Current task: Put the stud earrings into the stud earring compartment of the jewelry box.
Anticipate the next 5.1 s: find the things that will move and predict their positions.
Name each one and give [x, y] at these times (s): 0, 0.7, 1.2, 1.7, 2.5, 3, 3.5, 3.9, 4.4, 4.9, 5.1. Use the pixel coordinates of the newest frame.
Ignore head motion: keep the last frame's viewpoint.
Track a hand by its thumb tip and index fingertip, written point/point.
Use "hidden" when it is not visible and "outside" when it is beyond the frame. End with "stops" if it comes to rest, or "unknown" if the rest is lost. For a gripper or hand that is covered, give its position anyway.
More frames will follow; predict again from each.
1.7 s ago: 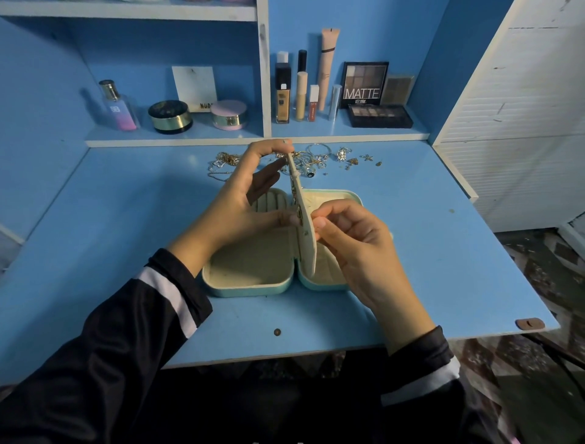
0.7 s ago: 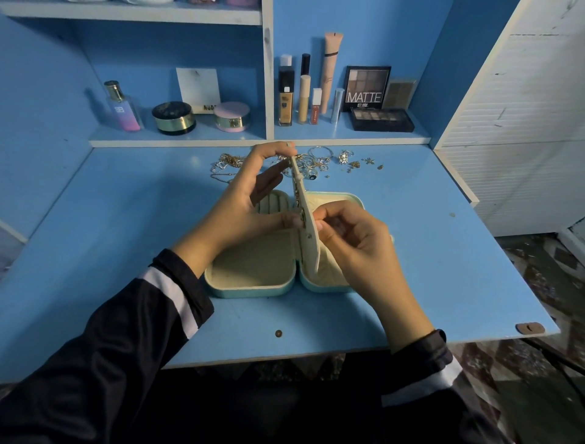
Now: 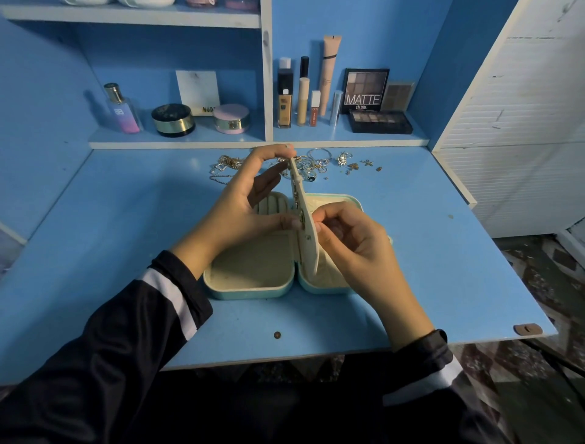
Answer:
cream perforated earring panel: [304, 216] [303, 216] [303, 217] [316, 218] [336, 239] stops
left hand: [306, 220]/[292, 159] [306, 220]/[291, 160] [306, 221]/[290, 160] [317, 222]/[315, 158] [345, 211]/[352, 188] [346, 222]/[355, 195] [351, 204]/[360, 184] [349, 166]/[355, 158] [381, 165]/[386, 159] [376, 166]/[379, 168] [374, 168]/[375, 170]
right hand: [313, 226]/[311, 227] [313, 226]/[312, 224] [310, 227]/[309, 225] [342, 204]/[333, 175] [372, 247]/[369, 222] [371, 249]/[369, 226] [378, 226]/[374, 215] [380, 201]/[384, 192] [386, 194]/[396, 178] stops

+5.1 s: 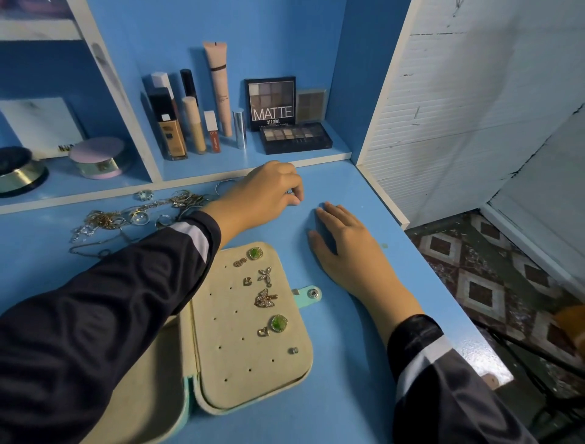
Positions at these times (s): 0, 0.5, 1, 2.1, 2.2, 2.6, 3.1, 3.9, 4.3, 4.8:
small oblong gold stud earring: hidden hidden hidden hidden hidden hidden hidden [239, 296] [246, 323] [248, 325]
left hand: [295, 197]/[296, 198] [296, 191]/[298, 189] [263, 190]/[262, 190] [224, 195]/[223, 186] [224, 198]/[224, 188] [222, 196]/[227, 188] [223, 215]/[228, 206] [233, 292]/[237, 282] [241, 323]/[250, 312] [243, 327]/[250, 314]
right hand: [311, 232]/[320, 207] [313, 232]/[321, 209] [301, 225]/[300, 208] [265, 207]/[255, 203] [264, 207]/[255, 204] [266, 206]/[259, 207] [262, 213]/[261, 218] [301, 294]/[300, 303] [299, 310]/[300, 320] [294, 317]/[296, 324]

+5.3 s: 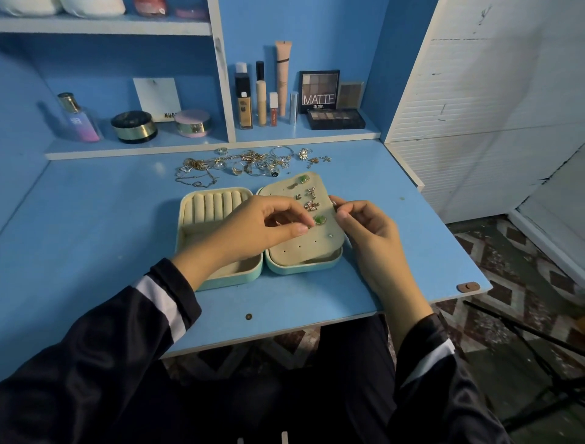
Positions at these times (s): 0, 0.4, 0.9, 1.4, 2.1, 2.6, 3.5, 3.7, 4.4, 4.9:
cream perforated earring panel: [301, 218] [299, 216] [299, 215] [300, 215] [300, 208] [282, 206] [264, 212] stops
small oblong gold stud earring: [310, 228] [313, 237] [312, 241] [314, 237] hidden hidden hidden hidden hidden hidden
left hand: [307, 229]/[314, 224] [312, 236]/[320, 232] [310, 239]/[321, 237] [312, 238]/[318, 234] [308, 228]/[307, 169] [290, 223]/[293, 163] [268, 215]/[254, 164] stops
right hand: [338, 214]/[337, 216] [338, 210]/[336, 212] [337, 212]/[336, 213] [337, 211]/[335, 213] [332, 202]/[330, 202] [312, 198]/[308, 197] [289, 222]/[290, 216] [290, 224]/[289, 215] [284, 228]/[280, 225] [280, 229]/[278, 225]

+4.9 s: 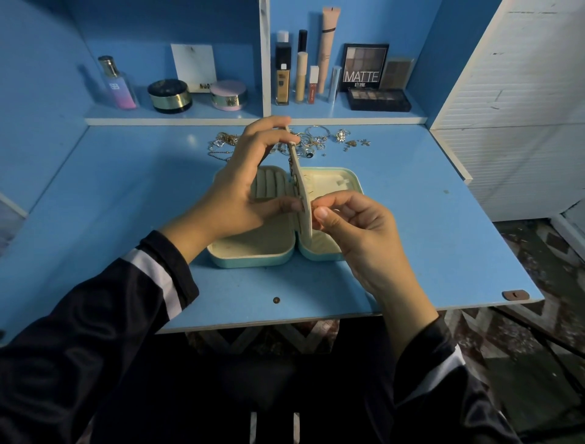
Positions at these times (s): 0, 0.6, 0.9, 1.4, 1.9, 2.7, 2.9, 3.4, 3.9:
cream perforated earring panel: [300, 189] [302, 189] [300, 189] [299, 189] [298, 189] [326, 190] [336, 192] [341, 208] [336, 212]
small oblong gold stud earring: hidden hidden hidden hidden hidden hidden [342, 212] [349, 226] [348, 234]
left hand: [308, 197]/[295, 141] [310, 198]/[296, 142] [309, 198]/[295, 142] [307, 196]/[293, 141] [308, 196]/[292, 141] [333, 200]/[336, 135] [341, 206]/[342, 145] [348, 219]/[342, 163] [343, 207]/[338, 165]
right hand: [318, 213]/[316, 209] [317, 213]/[314, 207] [315, 211]/[315, 210] [311, 214]/[309, 209] [311, 211]/[308, 209] [360, 194]/[350, 164] [376, 205]/[368, 174] [380, 230]/[374, 206] [368, 227]/[368, 204]

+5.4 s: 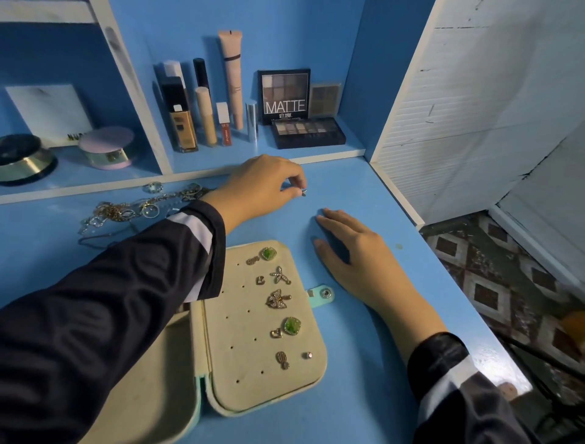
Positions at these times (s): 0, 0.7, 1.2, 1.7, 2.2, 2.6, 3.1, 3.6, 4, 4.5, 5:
cross-shaped stud earring: [303, 192] [297, 182] [282, 197] [242, 196] [230, 193] [232, 195] [235, 197] [230, 215] [224, 242] [228, 263] [223, 269]
left hand: [300, 188]/[302, 187] [300, 189]/[301, 178] [278, 188]/[267, 193] [242, 191]/[241, 191] [228, 188]/[241, 174] [229, 191]/[233, 187] [231, 196]/[241, 188] [228, 214]/[231, 210] [225, 239]/[229, 232] [227, 255]/[233, 253] [227, 254]/[232, 258]
right hand: [316, 241]/[319, 216] [316, 240]/[318, 215] [315, 235]/[318, 217] [289, 216]/[283, 209] [257, 215]/[247, 209] [257, 215]/[248, 215] [265, 217]/[257, 217] [281, 220]/[280, 222] [289, 244]/[283, 246] [291, 250]/[289, 252] [289, 239]/[286, 241]

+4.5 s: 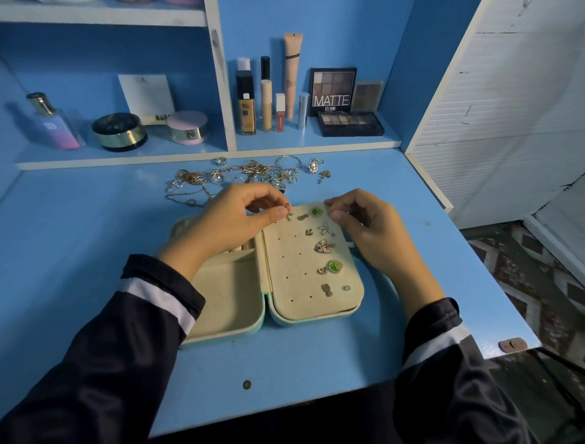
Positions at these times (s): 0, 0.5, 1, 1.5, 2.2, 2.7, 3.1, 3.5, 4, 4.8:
cream perforated earring panel: [310, 262] [312, 255] [313, 253] [313, 252] [297, 241] [274, 241] stops
cross-shaped stud earring: [289, 213] [286, 216] [287, 210] [290, 209] [275, 201] hidden hidden hidden hidden hidden
tiny earring back: hidden hidden hidden hidden hidden [276, 191] [271, 198] [268, 201] [267, 202] hidden
left hand: [284, 212]/[290, 209] [284, 211]/[291, 211] [283, 209]/[288, 202] [284, 208]/[296, 188] [273, 203]/[280, 172] [256, 202]/[256, 179] [254, 202]/[253, 180] stops
right hand: [335, 214]/[333, 215] [335, 202]/[334, 202] [335, 198]/[334, 198] [334, 193]/[330, 193] [303, 192]/[302, 187] [283, 200]/[283, 190] [273, 204]/[276, 198] [269, 206]/[270, 201] [269, 207]/[268, 201] [266, 204]/[263, 205]

